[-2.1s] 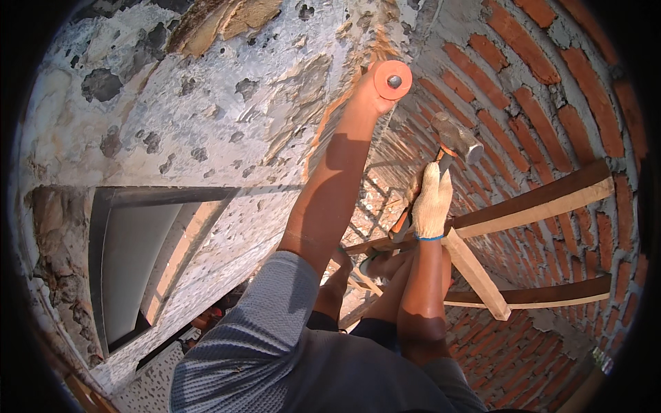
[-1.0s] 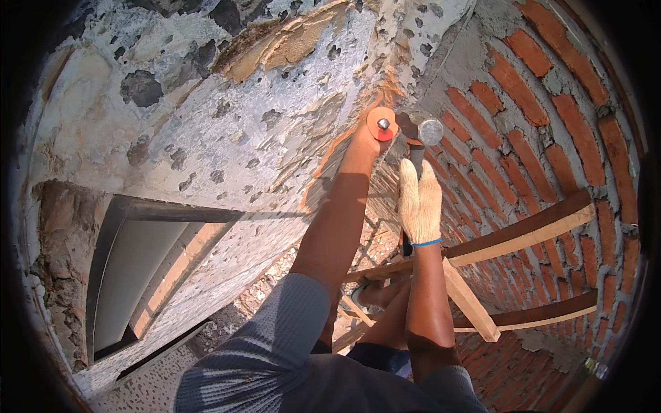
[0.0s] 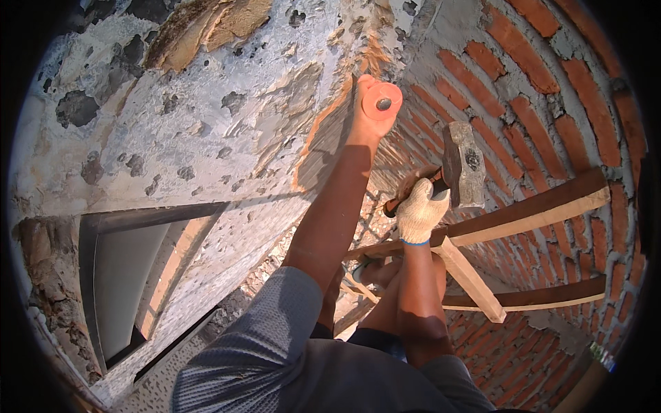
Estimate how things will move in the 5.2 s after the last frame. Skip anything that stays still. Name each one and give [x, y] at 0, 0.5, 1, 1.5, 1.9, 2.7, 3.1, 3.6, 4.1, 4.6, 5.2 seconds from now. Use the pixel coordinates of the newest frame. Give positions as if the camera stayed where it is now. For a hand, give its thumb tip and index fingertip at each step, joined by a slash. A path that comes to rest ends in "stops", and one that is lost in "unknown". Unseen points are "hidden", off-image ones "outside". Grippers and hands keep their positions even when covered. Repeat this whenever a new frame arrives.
chisel with red hand guard: [379, 100] [375, 93] [376, 97] [384, 95] [370, 92] [359, 100] [357, 96] [357, 95] [360, 180] [361, 185] [334, 264]
club hammer with black and orange handle: [444, 178] [391, 140] [426, 196] [391, 133] [398, 144] [403, 208] [381, 139] [375, 161] [405, 149] [432, 133] [437, 140]
left hand: [367, 76]/[368, 83] [364, 70]/[370, 78] [362, 76]/[370, 80] [368, 71]/[376, 78] [367, 72]/[372, 79] [357, 75]/[358, 81] [359, 71]/[360, 80] [357, 77]/[363, 83] [370, 181]/[371, 177] [369, 185]/[368, 186] [342, 249]/[345, 252]
right hand: [419, 173]/[415, 172] [381, 161]/[387, 160] [386, 176]/[376, 179] [379, 157]/[382, 158] [383, 158]/[385, 158] [369, 164]/[371, 155] [375, 154]/[378, 153] [364, 167]/[373, 164] [389, 153]/[390, 157] [418, 141]/[416, 148] [424, 146]/[421, 157]

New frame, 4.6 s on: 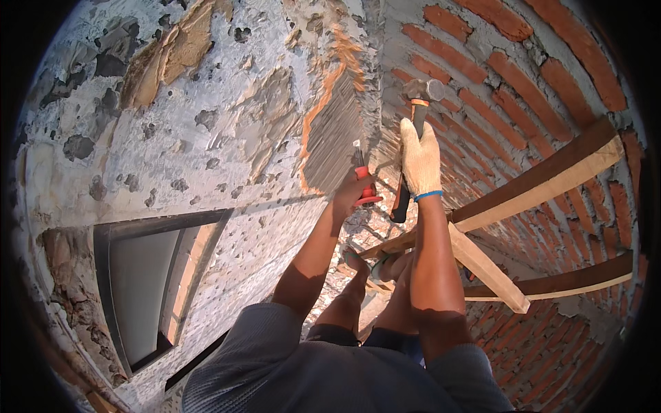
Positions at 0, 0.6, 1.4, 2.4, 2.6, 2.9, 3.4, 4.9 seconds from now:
chisel with red hand guard: [364, 180] [346, 261] [304, 285] [288, 329] [288, 322] [296, 321] [309, 313] [300, 325]
club hammer with black and orange handle: [418, 114] [426, 121] [324, 290] [297, 313] [296, 307] [301, 307] [314, 297] [305, 312]
left hand: [371, 178]/[371, 179] [352, 246]/[356, 249] [321, 288]/[317, 283] [301, 321]/[295, 324] [299, 315]/[295, 319] [304, 313]/[303, 315] [324, 302]/[319, 305] [309, 320]/[308, 322]
right hand: [403, 124]/[406, 133] [410, 129]/[414, 141] [386, 269]/[386, 256] [491, 224]/[493, 230] [493, 224]/[494, 229] [495, 226]/[496, 230] [490, 225]/[490, 230] [493, 224]/[495, 226]

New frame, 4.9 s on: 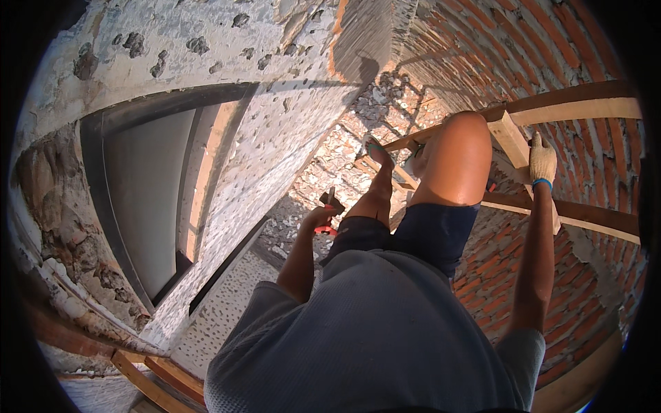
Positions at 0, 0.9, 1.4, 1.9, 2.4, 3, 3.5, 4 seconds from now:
chisel with red hand guard: [325, 220] [326, 212] [375, 153] [396, 177] [372, 94] [383, 5] outside outside
club hammer with black and orange handle: [330, 205] [332, 196] [372, 122] [422, 112] [467, 95] [473, 86] [458, 82] [466, 81]
left hand: [335, 214]/[334, 217] [337, 205]/[330, 211] [384, 147]/[377, 150] [407, 176]/[402, 169] [368, 77]/[367, 79] outside outside outside
right hand: [535, 133]/[535, 137] [557, 147]/[551, 137] [386, 119]/[379, 124] [410, 107]/[405, 104] [454, 91]/[455, 99] [459, 90]/[461, 93] [447, 91]/[448, 94] [454, 85]/[455, 91]

